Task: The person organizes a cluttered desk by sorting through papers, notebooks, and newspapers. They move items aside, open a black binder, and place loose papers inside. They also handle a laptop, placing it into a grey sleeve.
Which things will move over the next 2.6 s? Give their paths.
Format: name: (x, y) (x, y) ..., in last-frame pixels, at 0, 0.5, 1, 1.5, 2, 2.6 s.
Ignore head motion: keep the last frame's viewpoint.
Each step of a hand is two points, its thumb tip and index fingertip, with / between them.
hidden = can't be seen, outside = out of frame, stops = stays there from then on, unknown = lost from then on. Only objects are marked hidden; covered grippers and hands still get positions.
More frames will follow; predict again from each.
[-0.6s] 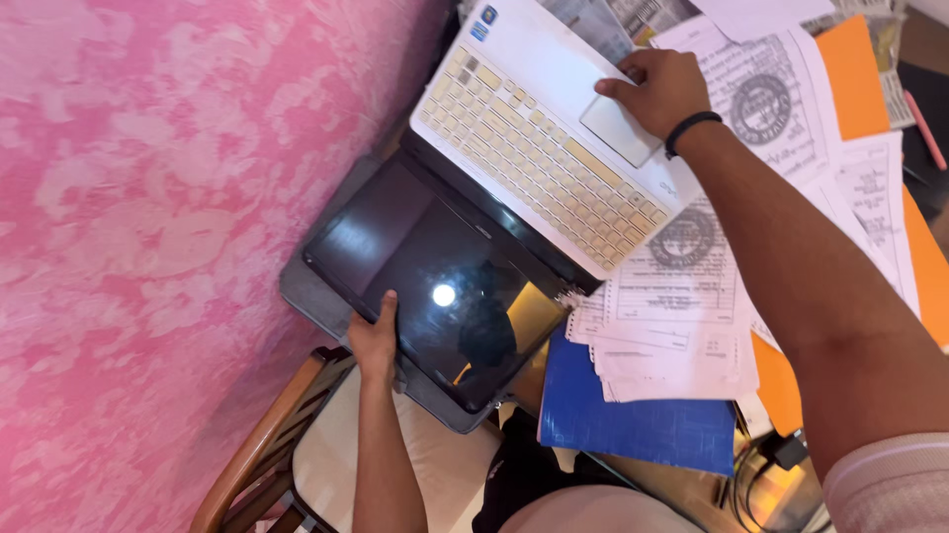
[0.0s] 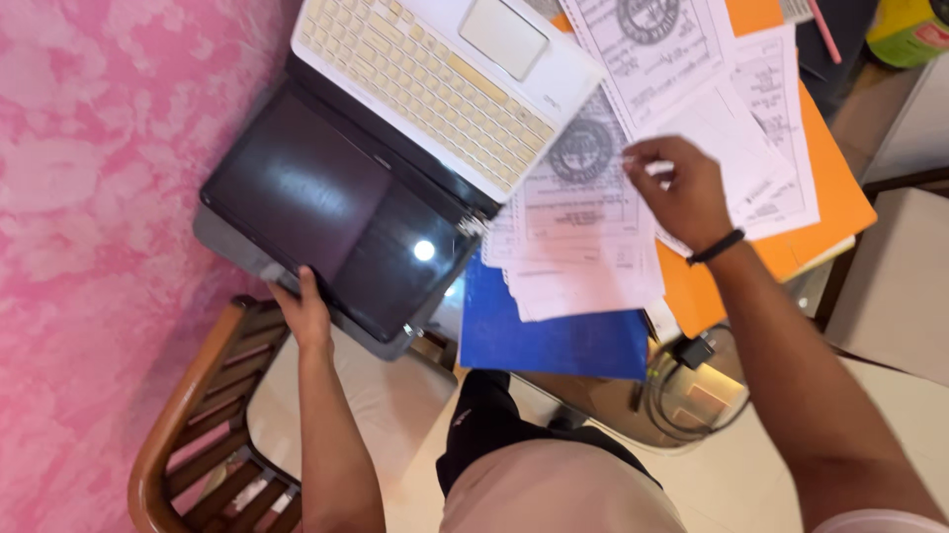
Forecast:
white laptop with black screen: (397, 141) (435, 124) (435, 124) (435, 124) (435, 124) hidden
orange folder: (764, 207) (764, 207) (764, 207) (764, 207) (888, 101) (946, 51)
yellow folder with white sheets: (663, 318) (663, 318) (663, 318) (744, 254) (730, 223) (718, 201)
left hand: (293, 269)/(270, 271) (572, 341)/(557, 329) (773, 332)/(762, 313) (776, 298)/(754, 281) (856, 228)/(840, 215) (746, 244)/(710, 252)
right hand: (626, 166)/(628, 153) (792, 392)/(785, 379) (894, 342)/(882, 330) (916, 226)/(921, 205) (921, 134)/(927, 112) (909, 203)/(894, 184)

